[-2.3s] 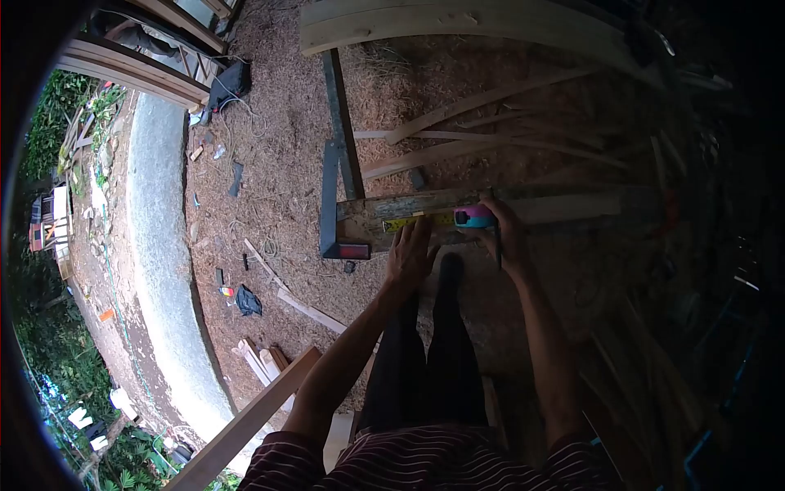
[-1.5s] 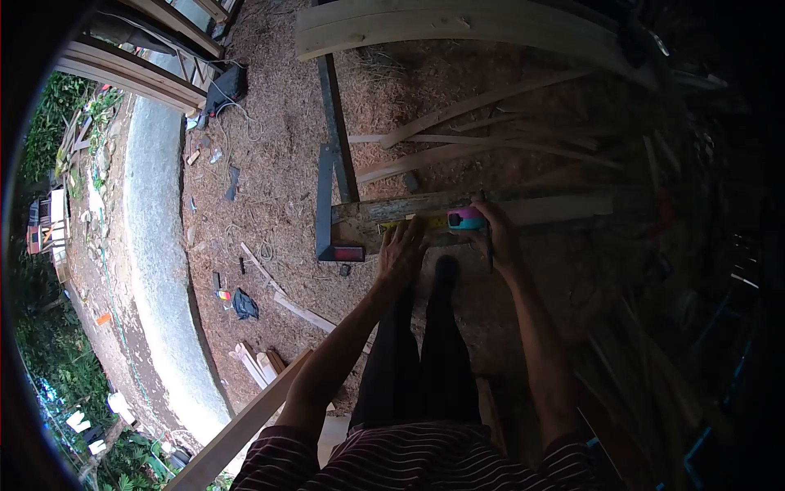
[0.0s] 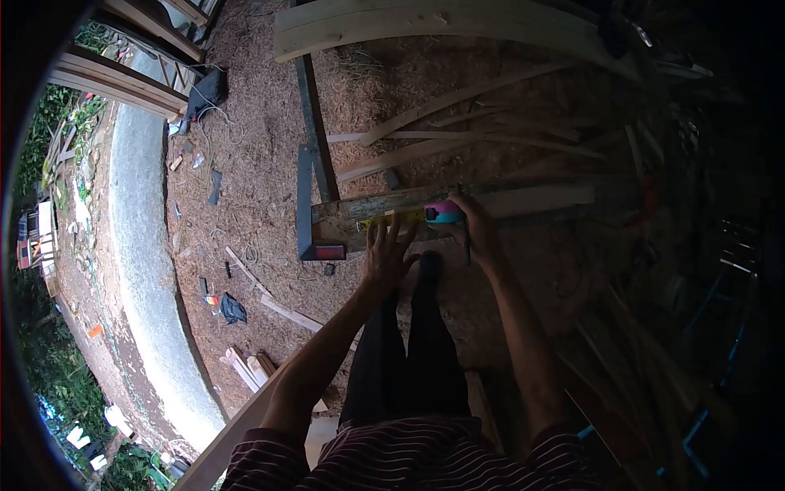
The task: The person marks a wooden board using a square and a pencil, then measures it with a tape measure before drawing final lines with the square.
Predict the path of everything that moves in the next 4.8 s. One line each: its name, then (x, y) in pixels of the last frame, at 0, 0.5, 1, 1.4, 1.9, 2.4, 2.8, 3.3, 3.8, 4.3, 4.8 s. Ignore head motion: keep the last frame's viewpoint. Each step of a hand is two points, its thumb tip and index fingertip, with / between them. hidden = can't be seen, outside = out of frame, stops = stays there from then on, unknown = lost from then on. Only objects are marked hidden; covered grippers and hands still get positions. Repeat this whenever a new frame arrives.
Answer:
dark pencil: (467, 243) (482, 251) (453, 260) (452, 253) (446, 252) stops
right hand: (443, 224)/(452, 197) (458, 226)/(473, 202) (436, 246)/(436, 242) (428, 235)/(433, 231) stops

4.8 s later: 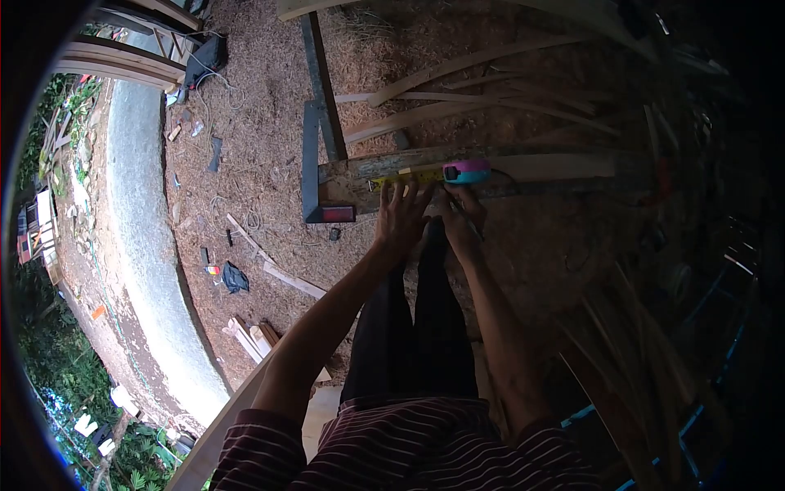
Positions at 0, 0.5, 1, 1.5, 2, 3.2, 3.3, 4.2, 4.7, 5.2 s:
pink and teal tape measure: (466, 171) (467, 173) (461, 173) (450, 174) (449, 171) (435, 148) (432, 154) (590, 239) (622, 227) (626, 183)
dark pencil: (466, 215) (504, 222) (497, 192) (491, 166) (490, 170) (453, 162) (453, 170) (590, 255) (630, 241) hidden
left hand: (426, 219)/(434, 180) (427, 219)/(433, 181) (423, 218)/(428, 182) (386, 184)/(374, 173) (402, 175)/(394, 168) (421, 155)/(416, 146) (418, 158)/(418, 153) (588, 248)/(583, 221) (612, 235)/(615, 206) (621, 190)/(614, 168)
right hand: (445, 195)/(447, 190) (477, 190)/(475, 186) (446, 174)/(474, 149) (444, 167)/(468, 148) (446, 170)/(460, 154) (431, 180)/(434, 123) (431, 192)/(435, 127) (584, 258)/(601, 233) (626, 248)/(635, 220) (630, 195)/(636, 169)

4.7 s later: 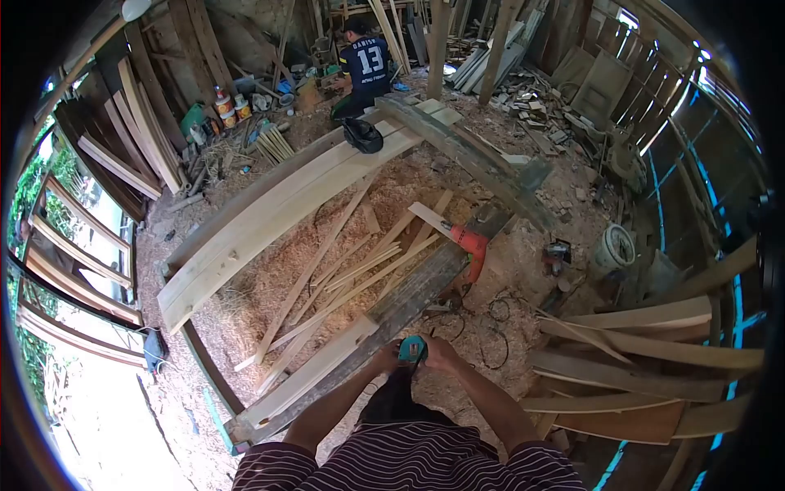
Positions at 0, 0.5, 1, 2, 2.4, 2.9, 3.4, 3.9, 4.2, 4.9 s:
pink and teal tape measure: (412, 351) (411, 302) (408, 293) hidden hidden hidden hidden hidden hidden (405, 299)
dark pencil: (426, 355) hidden hidden hidden (269, 422) (243, 421) (223, 419) (217, 418) (227, 412) (221, 420)
left hand: (409, 364)/(402, 339) (412, 314)/(399, 301) (415, 301)/(396, 293) (365, 479)/(365, 476) outside/(334, 488) (271, 485)/(274, 482) (239, 453)/(244, 460) (239, 441)/(239, 456) (240, 443)/(239, 453) (214, 451)/(204, 447)
right hand: (423, 365)/(421, 334) (420, 311)/(412, 284) (422, 301)/(411, 283) (324, 407)/(326, 400) (271, 433)/(278, 427) (217, 415)/(221, 411) (215, 417)/(212, 414) (215, 415)/(211, 416) (224, 408)/(221, 410) (220, 415)/(211, 411)

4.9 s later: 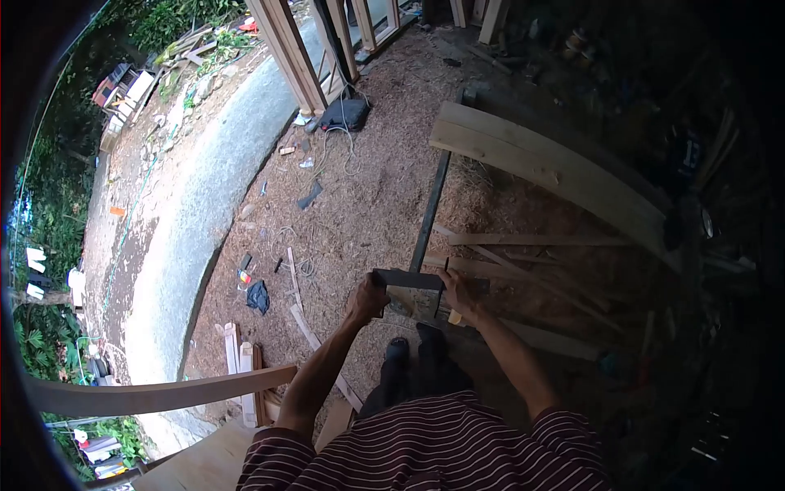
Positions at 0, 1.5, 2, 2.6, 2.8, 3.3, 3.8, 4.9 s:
dark pencil: (442, 288) (466, 378) (479, 380) (476, 368) (472, 362) (462, 358) (459, 358) (452, 356)
metal try square with red handle: (407, 280) (455, 345) (465, 350) (470, 337) (471, 332) (471, 328) (470, 329) (462, 334)
left hand: (386, 296)/(373, 277) (433, 342)/(431, 321) (442, 343)/(449, 328) (455, 318)/(459, 311) (456, 310)/(463, 305) (461, 306)/(469, 299) (457, 311)/(468, 300) (463, 324)/(456, 302)
right hand: (449, 284)/(441, 269) (473, 375)/(482, 358) (480, 381)/(491, 365) (469, 371)/(485, 359) (464, 368)/(482, 355) (455, 362)/(477, 351) (449, 360)/(466, 356) (450, 361)/(466, 351)

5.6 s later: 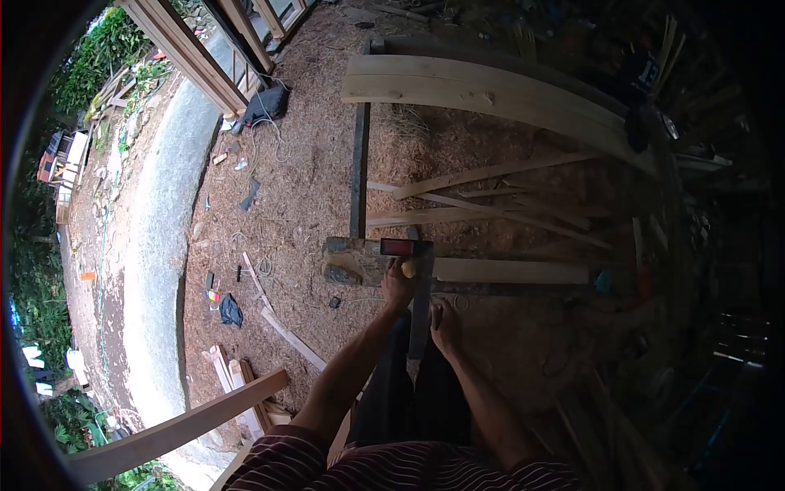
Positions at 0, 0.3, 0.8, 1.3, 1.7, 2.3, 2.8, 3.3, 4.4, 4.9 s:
dark pencil: (414, 319) (413, 320) (418, 316) (417, 312) (418, 317) (415, 316) (414, 318) (414, 318) (430, 318) (445, 288)
left hand: (420, 274)/(407, 259) (420, 274)/(406, 256) (400, 252)/(398, 253) (405, 249)/(399, 246) (405, 252)/(399, 246) (405, 256)/(399, 254) (417, 282)/(417, 266) (417, 283)/(420, 266) stops
right hand: (434, 304)/(438, 301) (409, 312)/(423, 304) (417, 312)/(430, 305) (414, 321)/(433, 300) (416, 321)/(433, 303) (416, 321)/(431, 305) (414, 322)/(428, 308) (414, 322)/(429, 308) (426, 318)/(440, 307) (449, 285)/(447, 271)

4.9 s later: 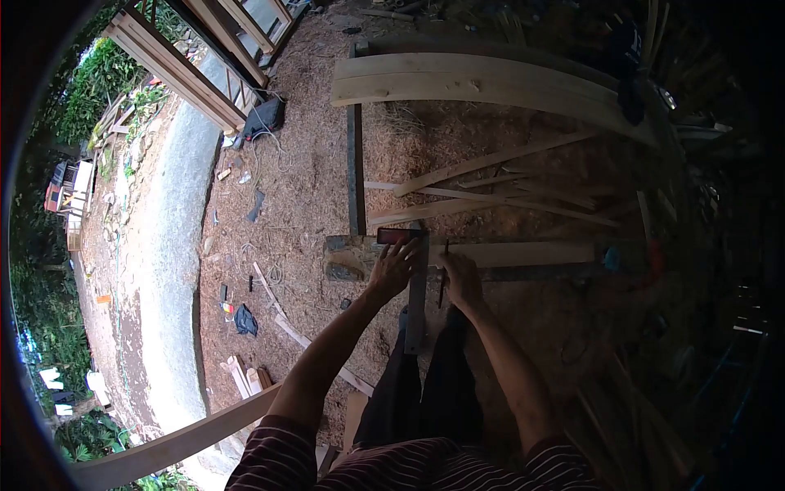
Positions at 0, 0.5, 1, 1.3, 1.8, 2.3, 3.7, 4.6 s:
right hand: (446, 272)/(442, 257) (442, 268)/(437, 245) (440, 267)/(433, 246) stops

